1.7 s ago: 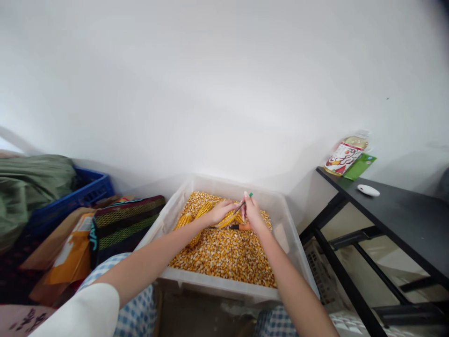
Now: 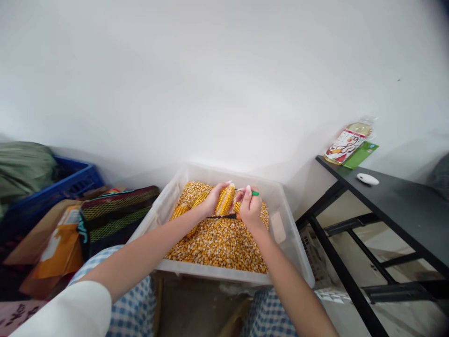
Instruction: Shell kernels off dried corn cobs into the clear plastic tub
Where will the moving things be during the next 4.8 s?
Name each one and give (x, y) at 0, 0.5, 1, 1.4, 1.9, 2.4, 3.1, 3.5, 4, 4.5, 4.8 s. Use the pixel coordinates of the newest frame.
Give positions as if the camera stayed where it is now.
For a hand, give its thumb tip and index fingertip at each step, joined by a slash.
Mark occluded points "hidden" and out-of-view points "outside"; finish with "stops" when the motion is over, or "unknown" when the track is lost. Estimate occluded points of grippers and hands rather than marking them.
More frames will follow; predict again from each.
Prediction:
left hand: (228, 183)/(234, 195) (230, 184)/(234, 197) (229, 184)/(234, 195) (229, 184)/(234, 198) (234, 192)/(236, 201) unknown
right hand: (245, 190)/(241, 193) (244, 191)/(239, 193) (244, 192)/(239, 194) (247, 189)/(241, 194) (256, 182)/(246, 191) (259, 183)/(248, 189) (249, 188)/(242, 192) (255, 182)/(246, 190) stops

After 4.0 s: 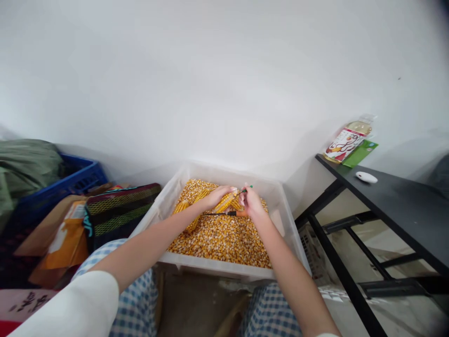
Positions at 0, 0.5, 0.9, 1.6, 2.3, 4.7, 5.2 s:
right hand: (251, 178)/(243, 189) (253, 178)/(246, 185) (252, 179)/(244, 185) (248, 181)/(242, 188) (252, 178)/(244, 186) (255, 181)/(244, 189) (243, 187)/(237, 192)

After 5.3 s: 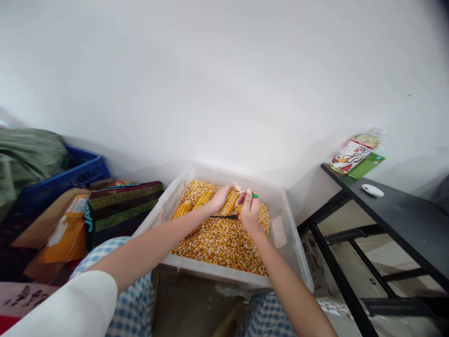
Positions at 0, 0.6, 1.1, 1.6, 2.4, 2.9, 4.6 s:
right hand: (247, 193)/(241, 198) (258, 185)/(249, 193) (261, 184)/(249, 193) (251, 188)/(245, 195) (262, 186)/(250, 193) (252, 187)/(245, 195) (245, 188)/(241, 196)

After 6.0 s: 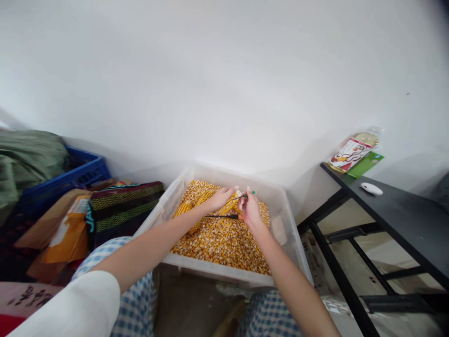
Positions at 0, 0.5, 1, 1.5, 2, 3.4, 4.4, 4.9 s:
right hand: (253, 185)/(244, 194) (263, 185)/(252, 192) (261, 185)/(250, 192) (262, 184)/(252, 191) (259, 184)/(250, 192) (246, 187)/(242, 195) (252, 186)/(246, 193) (253, 187)/(245, 193)

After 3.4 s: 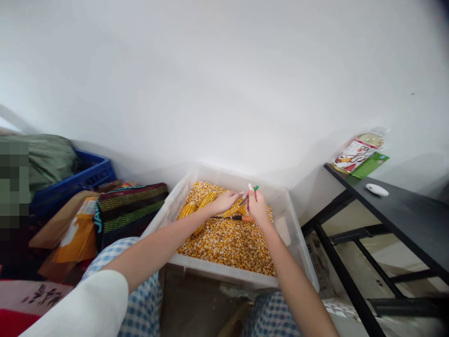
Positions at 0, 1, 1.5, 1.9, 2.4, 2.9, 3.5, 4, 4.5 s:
left hand: (243, 193)/(243, 203) (240, 189)/(241, 196) (239, 187)/(241, 195) stops
right hand: (250, 188)/(246, 196) (256, 187)/(249, 194) (257, 188)/(249, 194) (263, 186)/(254, 192) (260, 186)/(250, 193) (261, 185)/(249, 192) (265, 185)/(254, 191) (259, 184)/(251, 194) (249, 187)/(246, 198)

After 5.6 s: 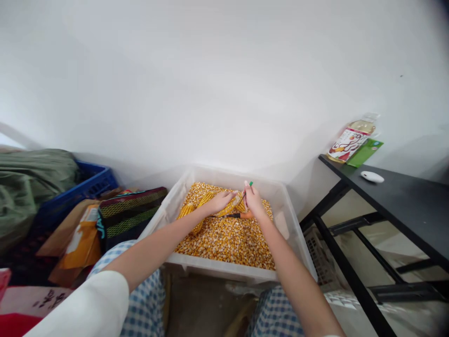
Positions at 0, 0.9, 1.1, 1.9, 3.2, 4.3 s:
dried yellow corn cob: (225, 206) (229, 207) (231, 196) (233, 198) (232, 200) (234, 203)
left hand: (237, 193)/(238, 201) (237, 201)/(231, 206) (229, 186)/(225, 196) (236, 191)/(229, 202) (234, 185)/(228, 200) (233, 187)/(230, 203)
right hand: (247, 181)/(244, 192) (241, 187)/(239, 196) (237, 190)/(237, 198) (246, 184)/(241, 191) (248, 186)/(243, 191) (255, 185)/(246, 192)

